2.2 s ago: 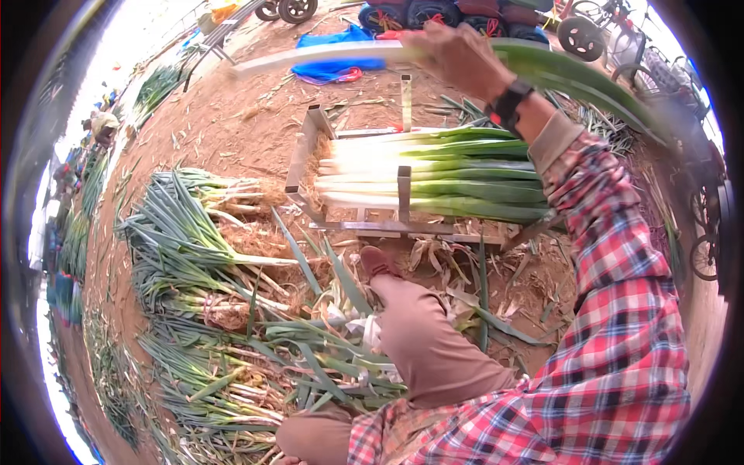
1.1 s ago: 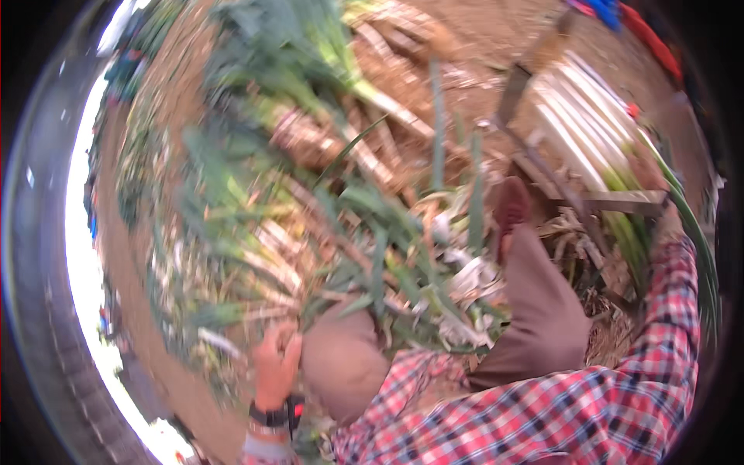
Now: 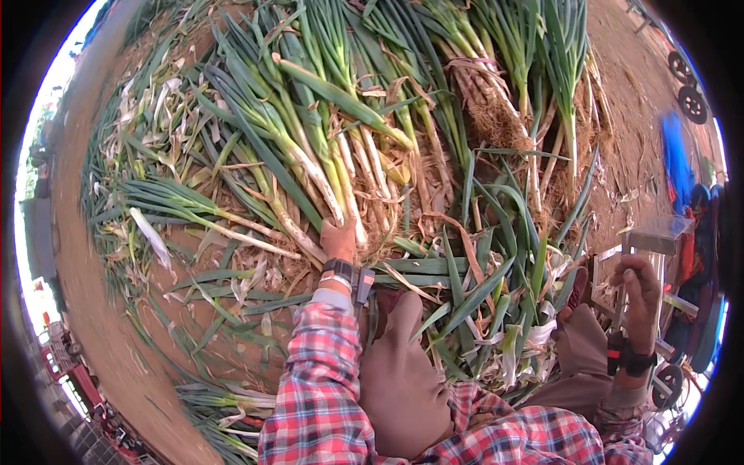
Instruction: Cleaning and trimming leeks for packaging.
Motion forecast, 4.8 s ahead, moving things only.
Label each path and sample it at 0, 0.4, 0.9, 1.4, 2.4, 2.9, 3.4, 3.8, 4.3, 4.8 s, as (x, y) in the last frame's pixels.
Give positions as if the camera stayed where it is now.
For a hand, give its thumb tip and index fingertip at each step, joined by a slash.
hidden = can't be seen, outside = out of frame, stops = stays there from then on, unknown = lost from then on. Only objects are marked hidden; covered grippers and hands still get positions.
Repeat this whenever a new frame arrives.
thin unpeeled leek: (291, 151) (260, 160) stops
large thick leafy leek: (309, 142) (309, 142) (304, 149) (311, 223) (474, 305) (510, 324) (444, 288) (478, 349) (484, 335) (457, 340)
left hand: (356, 217)/(339, 219) (306, 216)/(294, 210) (335, 198)/(338, 200) (402, 369)/(423, 361) unknown
right hand: (630, 274)/(625, 265) (599, 274)/(594, 267) (574, 291)/(570, 285) (456, 310)/(429, 298) outside outside (530, 407)/(540, 394) outside outside outside

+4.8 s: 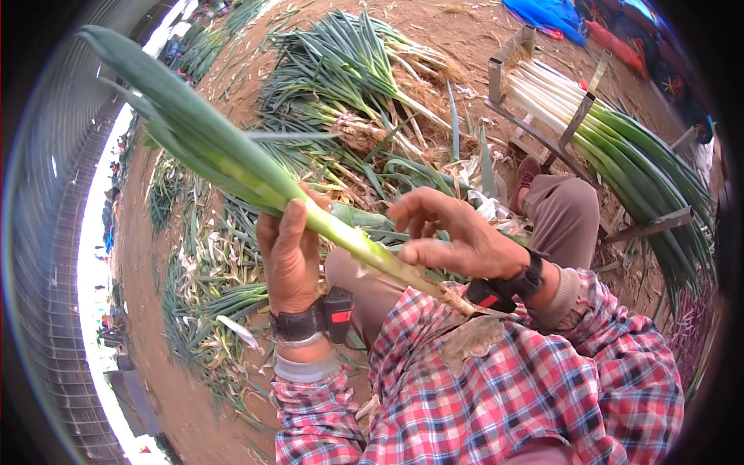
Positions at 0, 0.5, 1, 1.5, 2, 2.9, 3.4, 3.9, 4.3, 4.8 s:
large thick leafy leek: (316, 217) (336, 221) (340, 217) (312, 223) (249, 255) (217, 305) (365, 172) (485, 35) outside (579, 71)
leek leaf with white sheath: (363, 221) (389, 194) (400, 196) (420, 200) (419, 196) (496, 237) hidden hidden hidden hidden
left hand: (300, 202)/(306, 180) (334, 184)/(303, 160) (350, 187)/(333, 146) (301, 189)/(298, 155) (207, 229)/(218, 225) (175, 297)/(185, 306) (298, 177)/(320, 167) (491, 139)/(452, 40) (506, 74)/(481, 11) (426, 129)/(423, 97)
right hand: (403, 248)/(398, 235) (380, 247)/(385, 240) (396, 241)/(401, 233) (397, 224)/(409, 232) (441, 197)/(440, 232) (537, 246)/(531, 252) (410, 164)/(384, 147) unknown

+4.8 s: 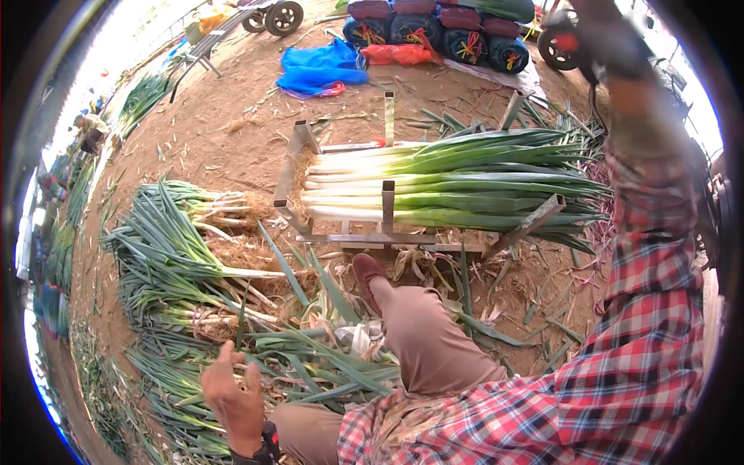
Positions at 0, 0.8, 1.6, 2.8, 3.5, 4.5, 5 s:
large thick leafy leek: (353, 176) (428, 142) (282, 194) hidden hidden hidden hidden
leek with bright white stalk: hidden hidden hidden (161, 373) (183, 394) stops
left hand: (252, 369)/(228, 344) (283, 352)/(274, 337) (227, 403)/(221, 398) (226, 370)/(234, 362) (220, 373)/(221, 370) (224, 334)/(226, 337) (210, 339)/(214, 341)
right hand: outside (410, 152)/(416, 143) (310, 201)/(319, 190) (202, 360)/(199, 354) (207, 318)/(203, 311) (203, 329)/(210, 317) (202, 336)/(214, 339)

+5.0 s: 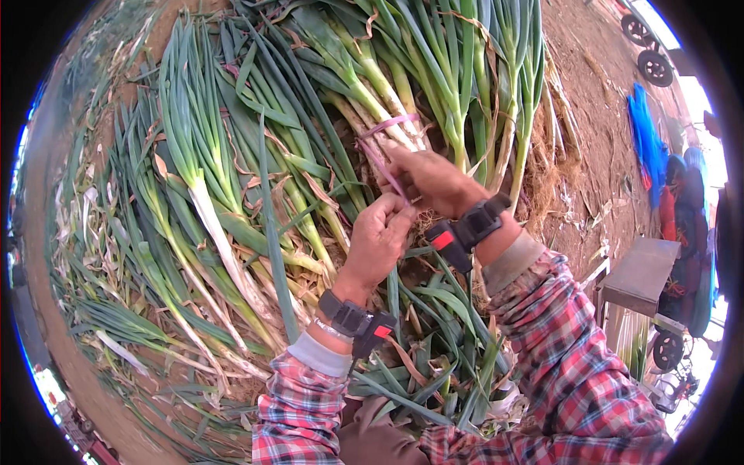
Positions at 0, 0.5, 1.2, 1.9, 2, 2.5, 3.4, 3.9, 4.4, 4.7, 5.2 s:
bundle of unpeeled leeks: (375, 102) (393, 151) (362, 225) stops
pink plastic tie: (374, 137) (391, 204) (363, 250) stops
left hand: (410, 207)/(410, 217) (453, 392)/(448, 391) (327, 450)/(326, 448) outside outside outside/(308, 462) outside (281, 464)/(276, 462) outside outside outside
right hand: (379, 163)/(386, 190) (414, 346)/(422, 329) (466, 355)/(466, 355) outside outside outside (373, 457)/(383, 448) (373, 454)/(382, 447) (370, 452)/(383, 444) (375, 456)/(388, 448) outside

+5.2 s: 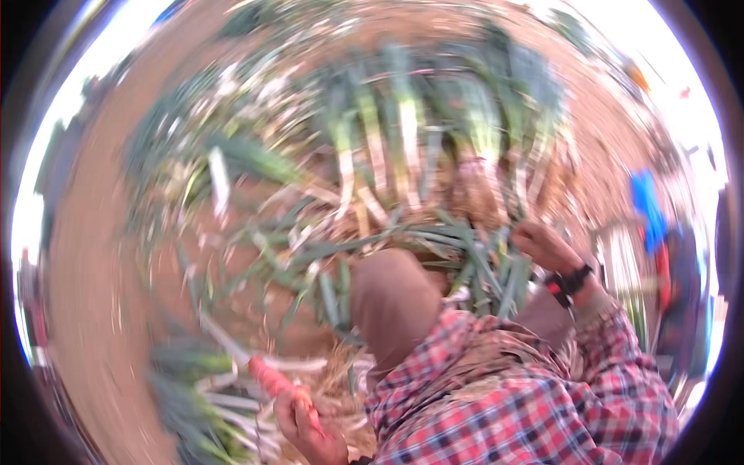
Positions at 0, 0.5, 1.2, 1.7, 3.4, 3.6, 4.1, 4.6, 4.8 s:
pink plastic tie: (473, 164) (473, 164) (484, 166) (454, 175) (465, 173) (465, 174) (471, 172) (472, 188) (467, 185)
long knife with red handle: (253, 364) (659, 248) (567, 223) (529, 216) (517, 204) (512, 210) (509, 188) (503, 103) (494, 111)
left hand: (299, 399)/(294, 384) (593, 321)/(599, 311) (488, 167)/(495, 146) (454, 169)/(448, 169) (466, 170)/(458, 177) (471, 174)/(461, 180) (484, 158)/(480, 165) (491, 197)/(483, 193) (487, 204)/(481, 199)
right hand: (521, 240)/(523, 242) (623, 274)/(603, 254) (556, 256)/(553, 254) (529, 245)/(528, 242) (516, 237)/(521, 222) (511, 240)/(516, 229) (509, 221)/(512, 210) (499, 130)/(501, 121) (487, 132)/(492, 128)

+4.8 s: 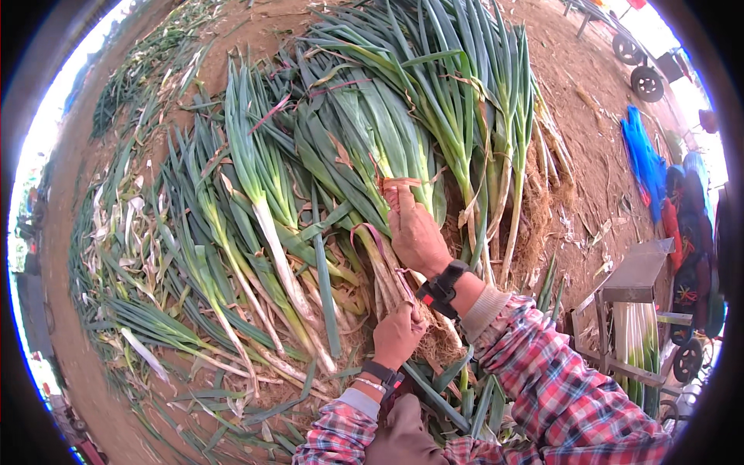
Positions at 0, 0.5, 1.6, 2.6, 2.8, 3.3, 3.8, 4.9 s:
long knife with red handle: (387, 184) (353, 122) (468, 342) (438, 235) (442, 231) (350, 308) (312, 297) (314, 287)
bunch of long unpeeled leeks: (514, 157) (514, 157) (514, 157) (503, 171) (490, 165) (353, 206) (337, 201) (337, 201)
left hand: (425, 322)/(413, 318) (422, 324)/(411, 321) (342, 432)/(337, 415) (460, 265)/(454, 250) (466, 263)/(459, 251) (403, 332)/(380, 303) (365, 311)/(315, 274) (361, 301)/(322, 275)
right hand: (391, 214)/(401, 192) (357, 139)/(362, 146) (484, 367)/(473, 346) (479, 215)/(476, 210) (462, 222)/(460, 211) (380, 288)/(384, 248) (496, 178)/(504, 171) (465, 166)/(472, 150)

